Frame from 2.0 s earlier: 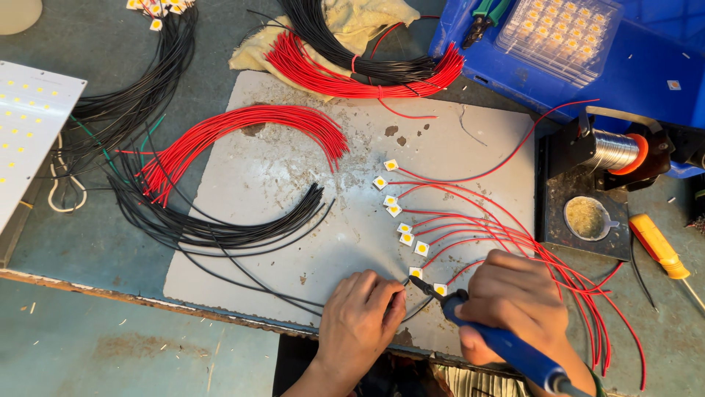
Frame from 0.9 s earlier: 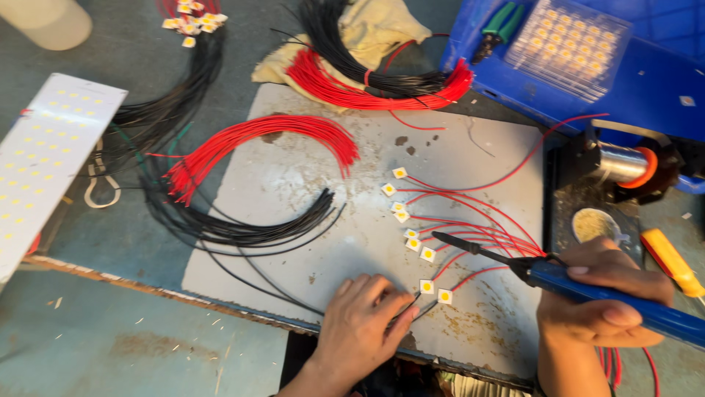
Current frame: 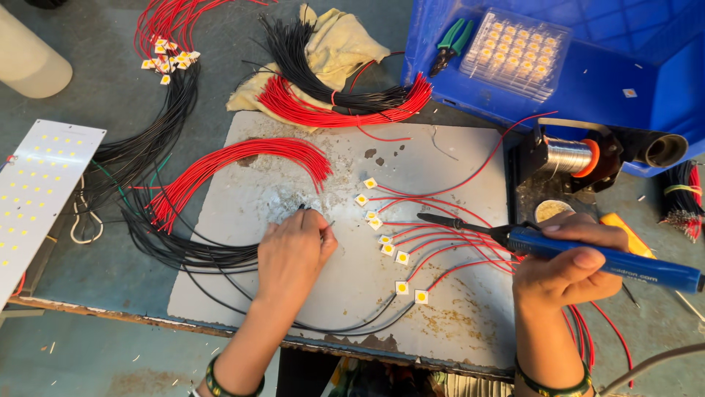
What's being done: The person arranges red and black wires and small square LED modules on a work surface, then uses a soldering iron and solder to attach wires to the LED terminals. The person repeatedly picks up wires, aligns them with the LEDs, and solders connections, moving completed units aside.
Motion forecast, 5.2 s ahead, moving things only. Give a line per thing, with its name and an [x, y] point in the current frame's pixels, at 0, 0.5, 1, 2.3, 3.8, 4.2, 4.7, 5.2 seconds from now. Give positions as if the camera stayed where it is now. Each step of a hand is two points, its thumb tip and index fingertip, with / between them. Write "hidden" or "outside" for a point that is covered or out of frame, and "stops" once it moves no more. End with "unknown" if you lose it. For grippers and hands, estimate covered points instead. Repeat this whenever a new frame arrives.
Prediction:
blue soldering iron: [562, 250] [563, 183] [552, 179] [566, 251] [483, 279] [474, 285] [513, 282] [513, 276]
single black wire: [215, 244] [230, 288] [217, 285] [237, 287] [255, 274] [255, 276] stops
left hand: [329, 231]/[317, 230] [372, 284]/[369, 274] [373, 286]/[369, 275] [390, 273]/[384, 266] [391, 278]/[388, 273] stops
right hand: [595, 259]/[568, 234] [586, 175]/[571, 175] [570, 164]/[559, 172] [609, 264]/[580, 235] [478, 280]/[475, 261] [462, 287]/[467, 268] [526, 291]/[515, 260] [529, 284]/[514, 256]

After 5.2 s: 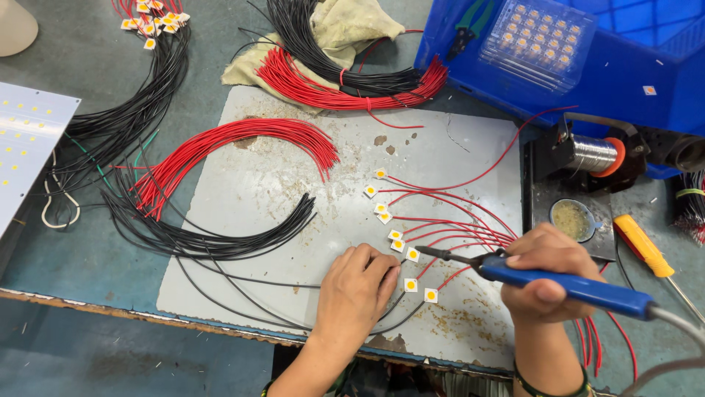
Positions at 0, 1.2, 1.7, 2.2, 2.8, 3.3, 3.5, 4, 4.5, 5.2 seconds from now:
blue soldering iron: [532, 279] [568, 260] [556, 249] [560, 252] [577, 248] [592, 242] [593, 241] [588, 200] [572, 176] [565, 174]
single black wire: [268, 283] [284, 319] [274, 347] stops
single black wire: hidden hidden hidden [186, 220] [264, 250] [267, 242] [286, 238] [268, 256] stops
square LED module with red wire: [412, 254] [415, 295] [420, 302] stops
square LED module with red wire: [398, 245] [398, 245] [398, 245] [398, 245] [398, 245] [398, 245] [401, 249] [404, 267] stops
left hand: [397, 271]/[393, 266] [414, 322]/[408, 287] [299, 239]/[288, 225] [288, 204]/[281, 202] [388, 255]/[389, 245] [389, 245]/[392, 228] [398, 255]/[402, 240] [363, 268]/[364, 253] [364, 272]/[365, 259] [365, 272]/[366, 259]
right hand: [554, 290]/[531, 256] [611, 283]/[584, 245] [612, 269]/[578, 238] [609, 274]/[579, 240] [655, 265]/[597, 239] [684, 263]/[616, 241] [687, 259]/[617, 242] [626, 188]/[593, 193] [591, 165]/[578, 168] [584, 163]/[574, 166]

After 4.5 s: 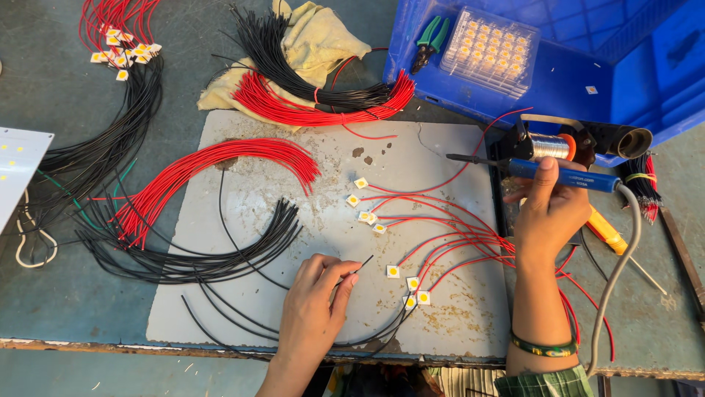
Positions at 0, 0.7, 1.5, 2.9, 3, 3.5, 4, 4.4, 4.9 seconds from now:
blue soldering iron: [535, 170] [529, 169] [508, 261] [483, 273] [483, 273] [480, 274] stops
single black wire: [259, 272] [260, 271] [279, 298] [274, 300] stops
left hand: [355, 279]/[354, 266] [355, 279]/[355, 266] [378, 300]/[373, 289] [381, 292]/[377, 282] stops
right hand: [549, 158]/[540, 163] [544, 158]/[536, 161] [535, 271]/[514, 248] [495, 282]/[478, 257] [493, 283]/[476, 258] [491, 283]/[472, 259] [492, 283]/[475, 258] [488, 282]/[473, 258] [484, 283]/[470, 258]

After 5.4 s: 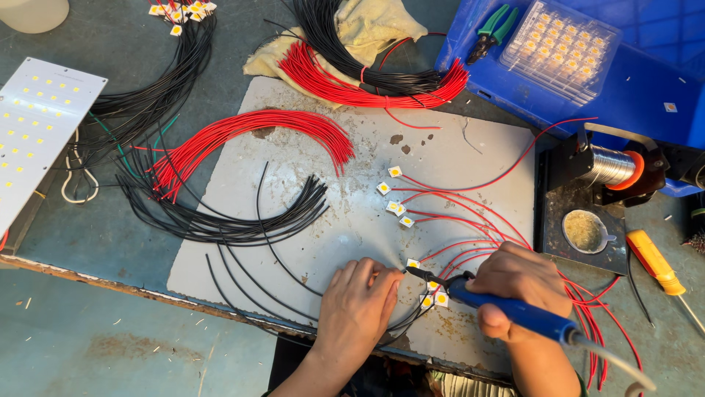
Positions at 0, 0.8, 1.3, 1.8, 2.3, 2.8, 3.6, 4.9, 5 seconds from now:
blue soldering iron: [490, 302] [565, 274] [511, 289] [501, 296] [485, 315] [545, 305] [573, 283] [612, 255] [610, 253]
single black wire: [290, 273] [292, 273] [290, 274] [291, 274] [290, 275] [291, 274] [292, 277] [310, 293] [310, 293]
left hand: [397, 289]/[397, 277] [396, 289]/[396, 277] [397, 287]/[397, 275] [396, 285]/[397, 276] [396, 284]/[397, 274] [396, 285]/[397, 273] [396, 285]/[396, 273] [409, 222]/[409, 211] [407, 231]/[407, 220]
right hand: [482, 303]/[479, 281] [617, 301]/[593, 259] [532, 303]/[509, 272] [504, 311]/[491, 274] [471, 337]/[474, 293] [575, 331]/[553, 279] [639, 310]/[605, 273] outside/[648, 262] outside/[645, 265]

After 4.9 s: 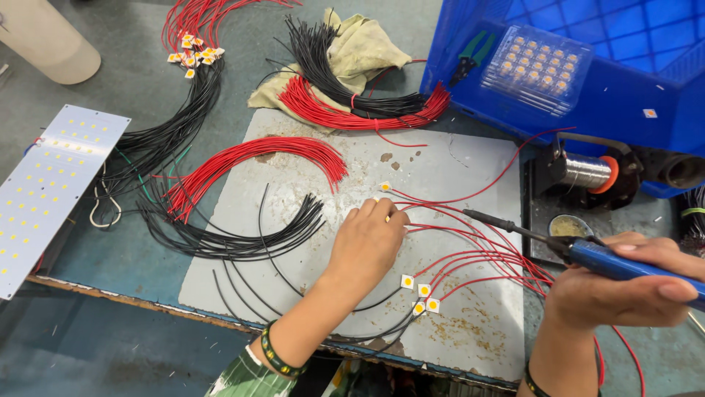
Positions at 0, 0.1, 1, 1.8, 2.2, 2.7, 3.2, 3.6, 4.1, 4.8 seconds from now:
blue soldering iron: [595, 259] [593, 257] [578, 261] [576, 255] [579, 254] [563, 251] [563, 246] [565, 250] stops
loose bundle of black wires: [235, 246] [235, 246] [235, 246] [235, 246] [235, 246] [235, 246] [231, 247] [230, 245] [229, 239] [237, 227]
single black wire: [300, 293] [300, 293] [300, 293] [300, 293] [300, 293] [300, 293] [300, 293] [299, 315] [294, 317] [294, 317]
square LED module with red wire: [399, 229] [399, 229] [399, 262] stops
left hand: [403, 235]/[403, 225] [402, 244]/[402, 234] [380, 232]/[386, 221] [362, 215]/[375, 200] [368, 204]/[385, 183] [295, 214]/[287, 209] [252, 240]/[266, 229] [252, 265]/[259, 255] [292, 247]/[281, 228] [294, 232]/[300, 222]
right hand: [682, 287]/[632, 265] [683, 287]/[629, 268] [642, 280]/[604, 258] [647, 273]/[601, 252] [647, 274]/[601, 253] [639, 270]/[594, 254] [603, 237]/[615, 237] [636, 271]/[591, 255] stops

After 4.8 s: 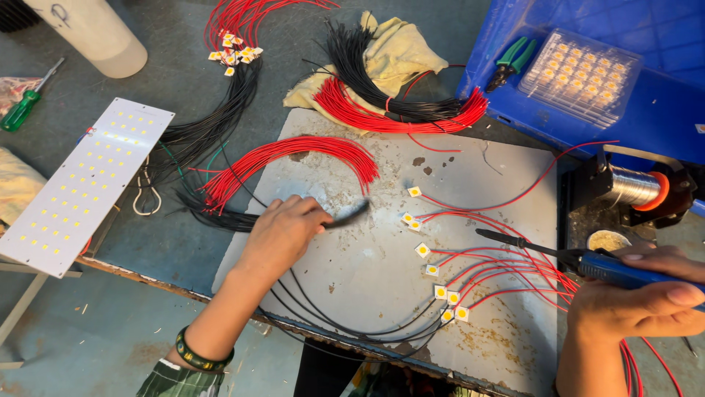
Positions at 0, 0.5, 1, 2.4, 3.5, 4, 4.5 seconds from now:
blue soldering iron: [606, 269] [599, 277] [600, 286] [567, 286] [535, 291] [525, 296] [506, 311]
single black wire: hidden [251, 196] [258, 202] [306, 267] [308, 271] stops
left hand: [322, 231]/[329, 222] [347, 213]/[338, 207] [364, 230]/[361, 223] [419, 290]/[416, 279] [419, 294]/[416, 287] [419, 294]/[416, 288] [421, 297]/[421, 284]
right hand: [685, 296]/[637, 275] [679, 297]/[628, 273] [664, 307]/[627, 274] [598, 300]/[568, 269] [551, 304]/[540, 272] [531, 304]/[522, 279] [498, 315]/[501, 292]

